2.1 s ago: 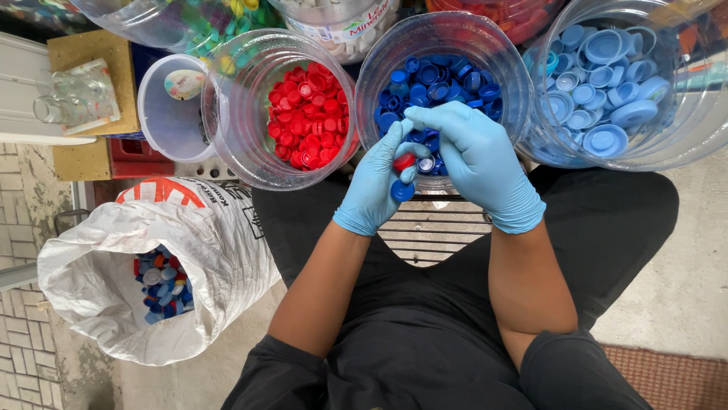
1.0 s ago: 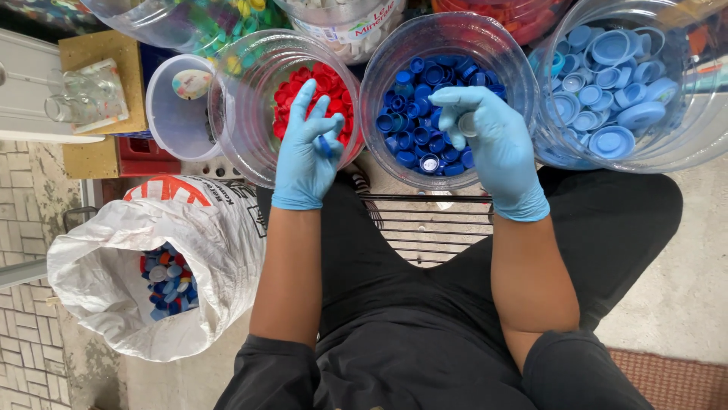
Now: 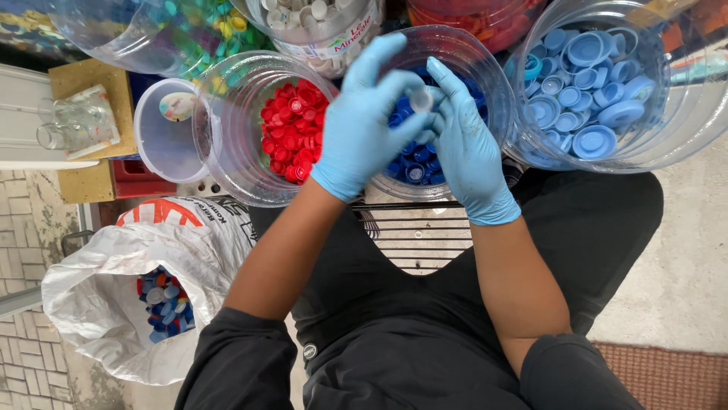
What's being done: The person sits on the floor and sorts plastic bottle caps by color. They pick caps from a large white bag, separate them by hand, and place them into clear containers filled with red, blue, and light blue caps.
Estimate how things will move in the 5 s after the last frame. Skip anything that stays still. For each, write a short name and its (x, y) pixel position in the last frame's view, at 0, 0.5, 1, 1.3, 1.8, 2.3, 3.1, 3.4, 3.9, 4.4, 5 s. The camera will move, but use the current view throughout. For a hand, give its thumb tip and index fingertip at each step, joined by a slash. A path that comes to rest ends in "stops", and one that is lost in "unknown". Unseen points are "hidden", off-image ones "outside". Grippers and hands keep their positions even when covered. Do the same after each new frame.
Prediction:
left hand: (426, 110)/(419, 92) (245, 36)/(210, 21) (140, 292)/(146, 299) (190, 259)/(150, 252) (200, 270)/(188, 247) (166, 295)/(159, 296) (147, 293)/(145, 301) (186, 293)/(151, 280) (231, 269)/(212, 245) (215, 272)/(224, 256) (148, 302)/(142, 302)
right hand: (460, 95)/(433, 63) (454, 99)/(414, 82) (428, 212)/(377, 210) (400, 272)/(358, 249) (413, 256)/(372, 238) (502, 252)/(456, 224) (491, 264)/(443, 235) (500, 269)/(452, 238) (457, 271)/(414, 247) (459, 271)/(416, 246) (480, 262)/(433, 234)

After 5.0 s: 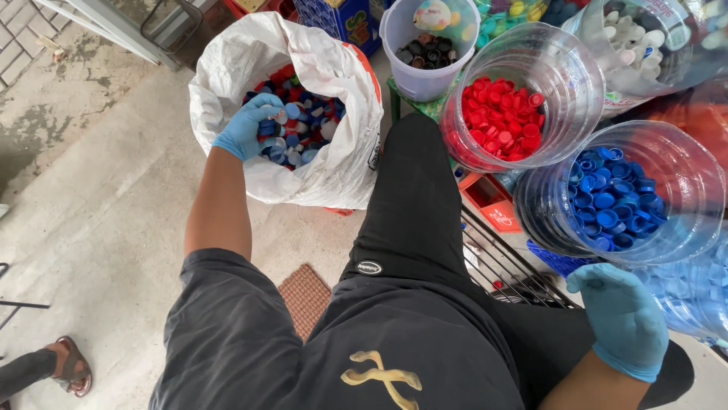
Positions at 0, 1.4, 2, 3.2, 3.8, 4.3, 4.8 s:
handful of mixed bottle caps: (271, 121) (583, 205) (592, 219) (594, 209) (581, 205) (566, 185) (562, 196)
white bottle cap: hidden (609, 193) (636, 213) outside outside hidden hidden
white bottle cap: hidden hidden hidden (612, 214) (598, 210) (587, 187) (650, 199)
left hand: (280, 112)/(278, 106) (584, 219)/(593, 206) (605, 229)/(596, 219) (612, 196)/(601, 198) (598, 191)/(592, 193) (580, 167)/(584, 171) (583, 182)/(584, 179)
right hand: (641, 315)/(600, 270) outside (651, 223)/(663, 184) outside outside (685, 166)/(697, 138) (650, 200)/(658, 197)

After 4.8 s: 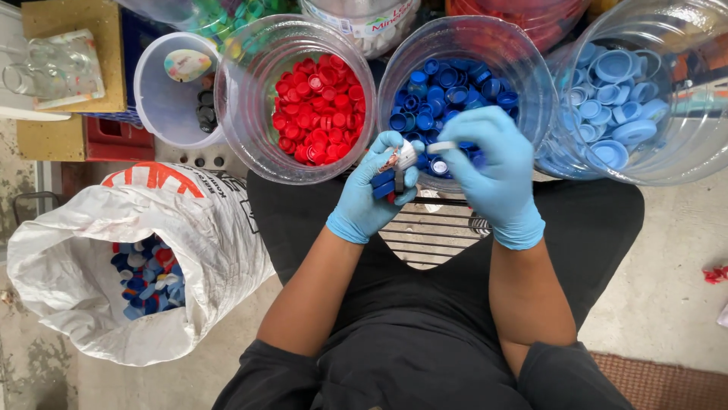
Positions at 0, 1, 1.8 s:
handful of mixed bottle caps: (391, 174) (385, 193) (384, 171)
right hand: (442, 146)/(445, 140) (390, 179)/(381, 158) (444, 214)/(423, 180)

